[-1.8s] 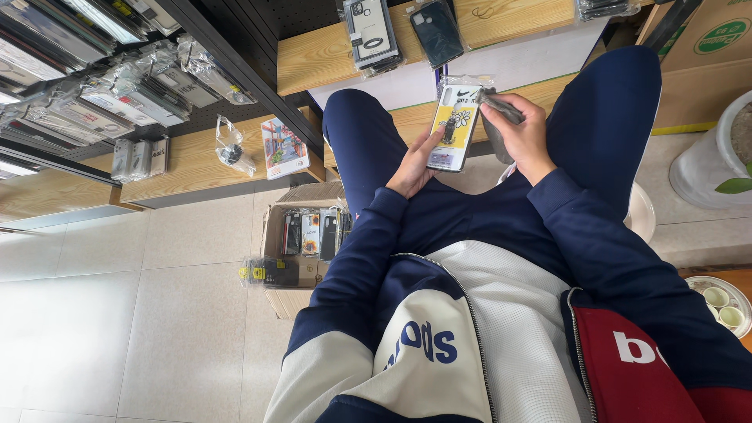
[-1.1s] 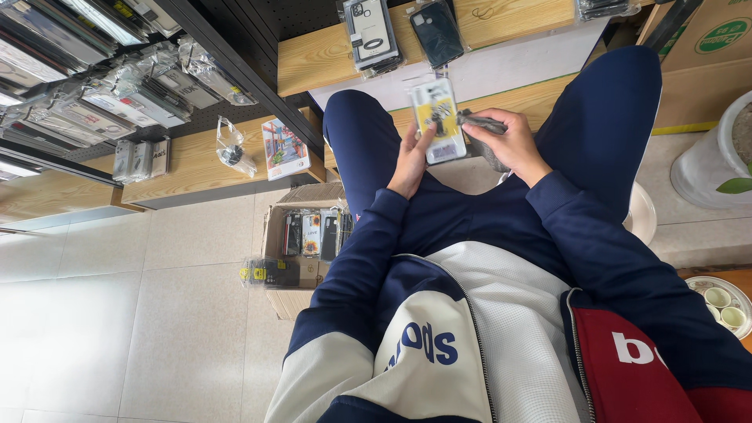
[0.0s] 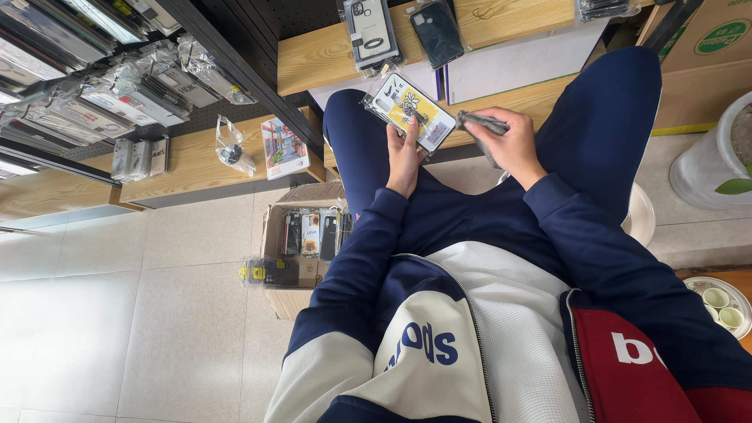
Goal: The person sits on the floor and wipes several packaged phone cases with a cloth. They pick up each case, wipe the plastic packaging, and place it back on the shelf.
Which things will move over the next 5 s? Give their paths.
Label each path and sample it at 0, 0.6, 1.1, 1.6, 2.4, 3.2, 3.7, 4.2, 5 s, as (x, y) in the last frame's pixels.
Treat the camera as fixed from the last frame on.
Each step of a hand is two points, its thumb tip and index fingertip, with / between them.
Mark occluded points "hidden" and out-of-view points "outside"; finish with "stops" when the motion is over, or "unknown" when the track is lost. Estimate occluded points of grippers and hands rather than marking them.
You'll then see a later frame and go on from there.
packaged yellow and white phone case: (414, 113) (453, 124) (462, 127) (462, 131) (448, 120) (456, 147) (453, 141) (463, 149) (460, 149)
gray cleaning cloth: (483, 127) (497, 118) (499, 115) (498, 116) (489, 120) (479, 133) (464, 151) (497, 117) (490, 121)
left hand: (414, 116)/(408, 115) (449, 130)/(443, 118) (463, 148)/(458, 127) (458, 152)/(457, 136) (444, 129)/(421, 101) (451, 130)/(469, 147) (427, 125)/(455, 140) (455, 131)/(475, 148) (459, 133)/(465, 144)
right hand: (466, 124)/(468, 116) (478, 113)/(480, 106) (481, 111)/(484, 103) (480, 110)/(483, 104) (470, 116)/(473, 108) (458, 136)/(460, 126) (442, 159)/(440, 147) (481, 116)/(483, 107) (472, 119)/(474, 110)

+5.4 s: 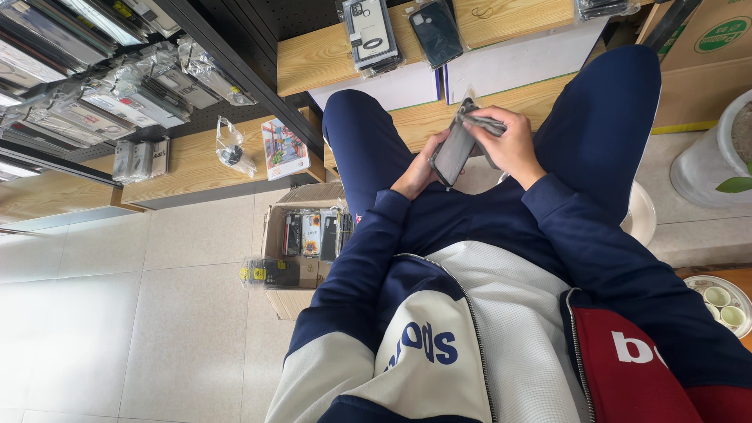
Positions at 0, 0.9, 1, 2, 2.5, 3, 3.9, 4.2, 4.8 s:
packaged yellow and white phone case: (455, 145) (426, 126) (426, 125) (437, 127) (460, 146) (439, 126) (454, 144) (446, 137) (443, 134)
gray cleaning cloth: (484, 126) (465, 149) (470, 143) (478, 129) (497, 113) (483, 125) (489, 123) (466, 143) (471, 140)
left hand: (451, 128)/(464, 143) (410, 119)/(435, 118) (410, 118)/(438, 116) (416, 118)/(444, 129) (445, 132)/(463, 148) (419, 117)/(446, 129) (448, 130)/(456, 139) (439, 124)/(448, 133) (435, 118)/(444, 126)
right hand: (466, 126)/(466, 116) (446, 160)/(443, 148) (449, 149)/(447, 139) (464, 130)/(463, 121) (481, 111)/(484, 105) (468, 127)/(468, 117) (472, 125)/(472, 115) (448, 147)/(447, 138) (451, 140)/(448, 132)

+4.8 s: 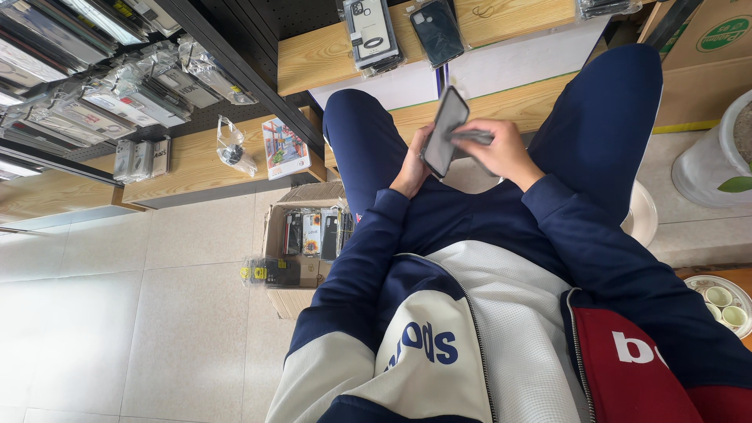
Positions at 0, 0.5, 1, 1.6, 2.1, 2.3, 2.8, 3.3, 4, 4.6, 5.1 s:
packaged yellow and white phone case: (444, 133) (438, 127) (431, 123) (429, 122) (426, 122) (437, 122) (456, 136) (451, 136) (428, 122) (438, 113) (449, 97)
gray cleaning cloth: (472, 139) (469, 141) (467, 143) (473, 135) (473, 135) (486, 124) (502, 115) (468, 142) (475, 136) (475, 145) (485, 144)
left hand: (436, 117)/(445, 124) (423, 113)/(441, 116) (416, 112)/(430, 111) (410, 114)/(430, 114) (407, 117)/(429, 118) (416, 116)/(443, 122) (442, 128)/(470, 140) (440, 128)/(456, 137) (420, 119)/(434, 119) (443, 122)/(419, 114) (446, 130)/(443, 122)
right hand: (452, 139)/(449, 131) (449, 148)/(448, 139) (448, 149)/(447, 139) (455, 139)/(455, 129) (456, 139)/(456, 129) (468, 124)/(470, 116) (489, 108)/(490, 101) (453, 144)/(448, 136) (459, 137)/(457, 126) (449, 148)/(453, 144) (471, 114)/(469, 120)

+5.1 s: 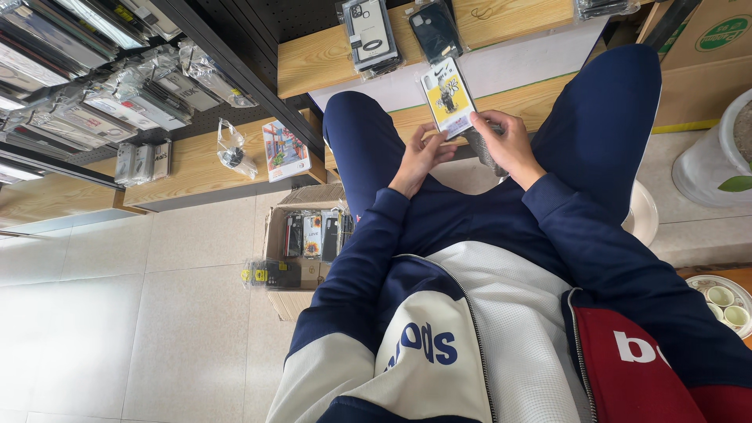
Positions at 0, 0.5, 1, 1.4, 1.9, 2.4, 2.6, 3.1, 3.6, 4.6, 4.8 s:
packaged yellow and white phone case: (448, 99) (444, 46) (452, 26) (449, 32) stops
packaged clear phone case with black ring: (369, 31) (369, 31) (369, 31) (369, 31) (373, 29) (374, 30) (373, 30) (374, 30) (376, 27) (394, 34) (395, 34)
left hand: (445, 132)/(442, 124) (432, 75)/(424, 72) (445, 69)/(424, 38) (398, 69)/(390, 64) (380, 61)/(363, 54) (370, 62)/(352, 56) (368, 62)/(348, 59) (375, 63)/(366, 59) (363, 54)/(367, 55) (411, 66)/(409, 54) (413, 60)/(400, 53)

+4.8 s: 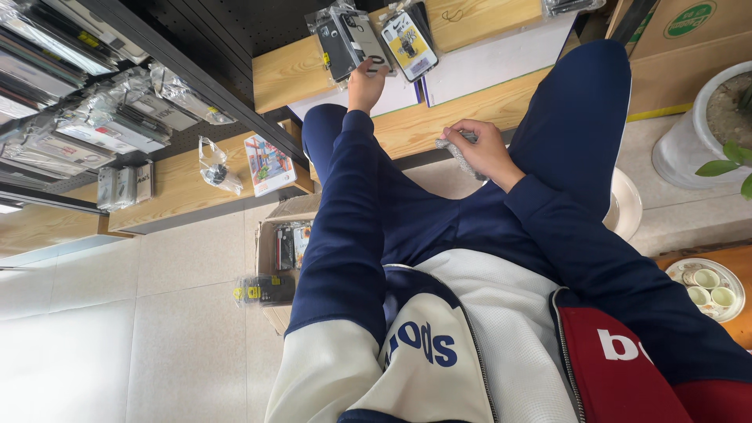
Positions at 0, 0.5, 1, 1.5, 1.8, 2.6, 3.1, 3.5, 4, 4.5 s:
gray cleaning cloth: (459, 147) (459, 147) (468, 132) (482, 102) (459, 111) (446, 124) (442, 126) (432, 142) (436, 136) (443, 132)
packaged clear phone case with black ring: (364, 42) (348, 41) (403, 67) (436, 129) (419, 121) (423, 124) (416, 124) (398, 121) (405, 122) (422, 128)
left hand: (384, 67)/(372, 60) (351, 62)/(349, 54) (391, 110)/(377, 91) (439, 164)/(433, 134) (428, 152)/(419, 131) (418, 153)/(414, 136) (415, 150)/(410, 133) (402, 147)/(397, 131) (407, 150)/(404, 136) (418, 156)/(416, 136)
right hand: (444, 129)/(442, 138) (443, 128)/(441, 136) (459, 127)/(466, 117) (480, 105)/(488, 86) (460, 113)/(460, 100) (440, 138)/(430, 129) (439, 142)/(425, 132) (431, 156)/(421, 147) (436, 147)/(425, 141) (439, 144)/(425, 137)

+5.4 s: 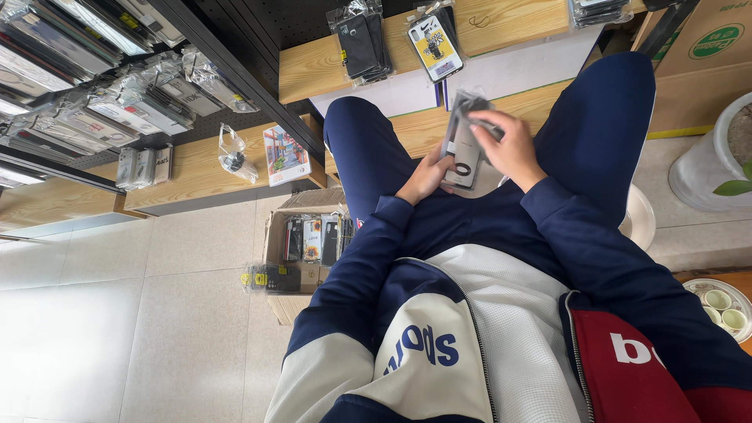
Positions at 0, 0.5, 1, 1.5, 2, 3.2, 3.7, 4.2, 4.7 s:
gray cleaning cloth: (479, 115) (479, 114) (480, 114) (462, 130) (450, 150) (493, 107) (500, 106) (495, 105) (492, 108)
packaged clear phone case with black ring: (464, 143) (465, 146) (466, 146) (455, 134) (427, 121) (461, 138) (462, 138) (459, 131) (458, 133)
left hand: (458, 165)/(450, 139) (460, 168)/(453, 141) (458, 168)/(455, 144) (448, 144)/(442, 130) (431, 131)/(422, 122) (463, 146)/(454, 131) (469, 148)/(457, 132) (459, 141)/(449, 130) (457, 143)/(451, 131)
right hand: (472, 127)/(466, 117) (472, 126)/(466, 115) (470, 127)/(465, 117) (456, 144)/(446, 134) (448, 163)/(438, 156) (485, 116)/(479, 107) (491, 112)/(485, 102) (485, 116)/(481, 104) (483, 117)/(480, 107)

